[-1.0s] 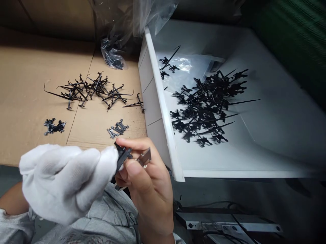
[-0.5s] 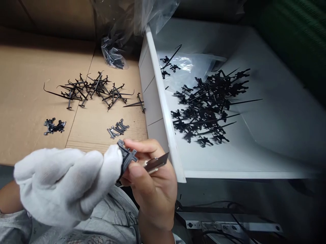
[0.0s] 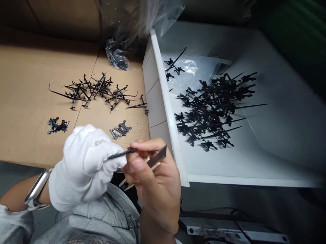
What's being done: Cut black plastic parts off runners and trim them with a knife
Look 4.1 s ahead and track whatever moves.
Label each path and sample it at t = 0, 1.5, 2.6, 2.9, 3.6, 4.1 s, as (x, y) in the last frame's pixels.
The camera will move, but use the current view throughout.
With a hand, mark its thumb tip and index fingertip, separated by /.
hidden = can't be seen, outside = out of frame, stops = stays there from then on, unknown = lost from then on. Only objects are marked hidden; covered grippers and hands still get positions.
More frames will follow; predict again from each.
utility knife: (148, 165) (142, 177) (139, 179) (139, 177) (137, 178) (135, 178)
small black plastic part: hidden hidden hidden hidden (55, 90) (45, 115)
left hand: (108, 148)/(120, 156) (66, 128)/(72, 132) (58, 127)/(58, 127) (56, 116)/(63, 102) (48, 95)/(52, 92) (29, 104)/(41, 107)
right hand: (130, 151)/(131, 147) (138, 158)/(142, 157) (133, 161)/(135, 160) (132, 160)/(134, 158) (130, 163)/(130, 161) (131, 164)/(132, 163)

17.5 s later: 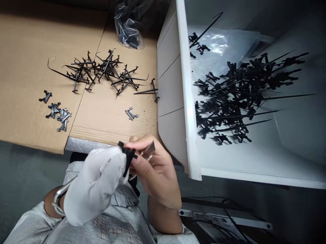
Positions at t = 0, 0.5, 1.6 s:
utility knife: (145, 155) (134, 172) (138, 203)
small black plastic part: (128, 156) (122, 167) hidden
left hand: (126, 150)/(119, 181) (108, 166)/(112, 196) (82, 113)/(90, 109)
right hand: (129, 155)/(120, 155) (120, 176)/(117, 159) (139, 179)/(138, 166)

